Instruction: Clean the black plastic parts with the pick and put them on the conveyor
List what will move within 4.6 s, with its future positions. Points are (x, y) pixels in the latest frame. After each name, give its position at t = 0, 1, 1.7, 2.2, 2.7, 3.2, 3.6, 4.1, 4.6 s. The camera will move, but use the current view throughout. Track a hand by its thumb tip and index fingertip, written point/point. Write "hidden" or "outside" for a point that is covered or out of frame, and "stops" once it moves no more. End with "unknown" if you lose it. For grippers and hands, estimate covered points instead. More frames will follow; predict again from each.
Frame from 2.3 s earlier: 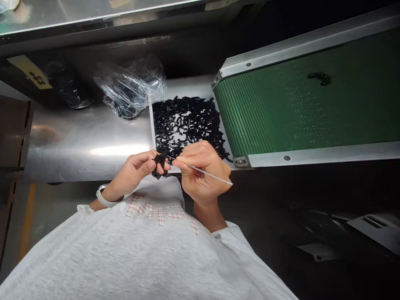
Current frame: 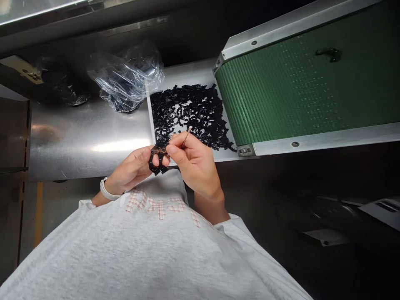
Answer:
left hand: (149, 145)/(151, 167) (156, 149)/(162, 165) (156, 151)/(162, 165) (159, 152)/(161, 166) (156, 150)/(160, 166) (156, 151)/(160, 167) (156, 149)/(160, 166) (155, 146)/(161, 164) (151, 142)/(153, 164)
right hand: (166, 145)/(171, 156) (157, 155)/(158, 143) (159, 153)/(163, 154) (156, 156)/(165, 152) (155, 155)/(163, 151) (155, 154)/(161, 152) (159, 148)/(162, 153) (161, 154)/(162, 150) (164, 145)/(166, 149)

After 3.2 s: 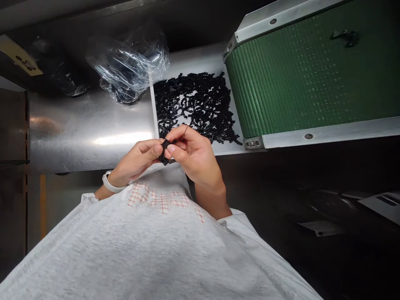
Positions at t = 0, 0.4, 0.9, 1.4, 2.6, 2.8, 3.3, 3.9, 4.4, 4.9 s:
thin metal pick: (184, 134) (184, 134) (186, 134) (190, 136) (201, 135) (204, 134) (205, 135) (195, 143) (208, 142) (201, 144)
black plastic part: (165, 152) (165, 151) (166, 151) (164, 151) (168, 146) (169, 146) (170, 146) (174, 141) (184, 140) (169, 142)
left hand: (162, 143)/(165, 160) (162, 142)/(165, 159) (161, 138)/(166, 157) (156, 134)/(157, 157) (173, 151)/(171, 154) (176, 162)/(171, 152) (161, 143)/(169, 156) (169, 154)/(172, 152) (159, 142)/(159, 131) (166, 148)/(168, 144)
right hand: (160, 147)/(166, 144) (166, 140)/(167, 145) (167, 146)/(168, 142) (171, 137)/(172, 142) (176, 129)/(177, 139) (177, 127)/(177, 136) (180, 130)/(177, 138) (177, 133)/(173, 133) (189, 127)/(183, 132) (182, 132)/(177, 134)

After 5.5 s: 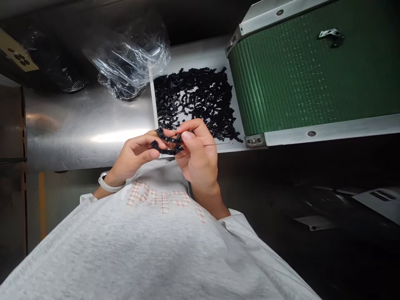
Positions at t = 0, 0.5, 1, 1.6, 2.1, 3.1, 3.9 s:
thin metal pick: (197, 145) (203, 140) (228, 142) (257, 144) (245, 148) (188, 131) (191, 138)
black plastic part: hidden hidden hidden hidden (174, 138) (173, 129) (170, 134)
left hand: (159, 152)/(164, 149) (155, 144)/(160, 143) (145, 23)/(140, 32) (177, 134)/(178, 130) (178, 142)/(178, 137) (175, 124)/(172, 123) (167, 135)/(169, 128)
right hand: (184, 129)/(178, 133) (198, 126)/(179, 133) (220, 124)/(202, 133) (252, 128)/(238, 137) (241, 129)/(226, 138) (181, 124)/(182, 131) (177, 131)/(175, 135)

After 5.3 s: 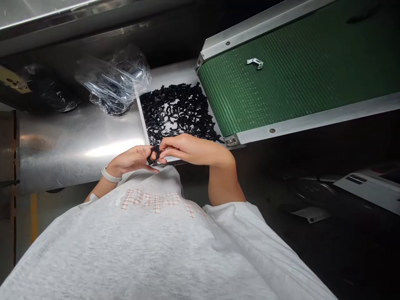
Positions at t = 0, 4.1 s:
thin metal pick: (166, 150) (202, 154)
right hand: (160, 153)/(165, 158) (181, 145)/(167, 147)

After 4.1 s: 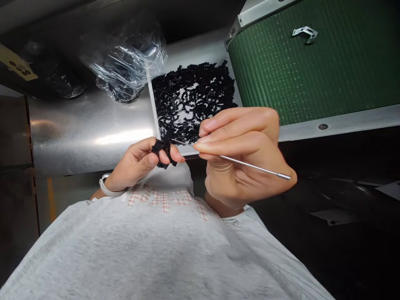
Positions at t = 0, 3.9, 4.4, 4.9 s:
thin metal pick: (231, 160) (204, 187) (198, 178) (211, 178)
right hand: (202, 145)/(182, 146) (160, 166)/(163, 167) (175, 157)/(165, 166) (174, 160)/(175, 171)

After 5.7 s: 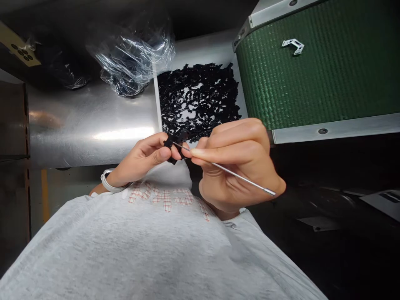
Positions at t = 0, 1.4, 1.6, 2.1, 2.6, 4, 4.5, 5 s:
thin metal pick: (224, 168) (308, 142) (231, 129) (210, 129) (205, 133) (203, 132) (204, 131) (209, 130)
left hand: (169, 148)/(176, 158) (158, 138)/(165, 158) (158, 139)/(164, 161) (161, 142)/(161, 162) (161, 142)/(164, 163) (173, 145)/(175, 166) (166, 141)/(167, 162) (166, 141)/(169, 161)
right hand: (184, 147)/(184, 152) (325, 134)/(244, 140) (222, 129)/(197, 139) (199, 133)/(193, 146) (180, 141)/(194, 148) (173, 144)/(181, 148) (181, 138)/(186, 142) (181, 139)/(191, 144)

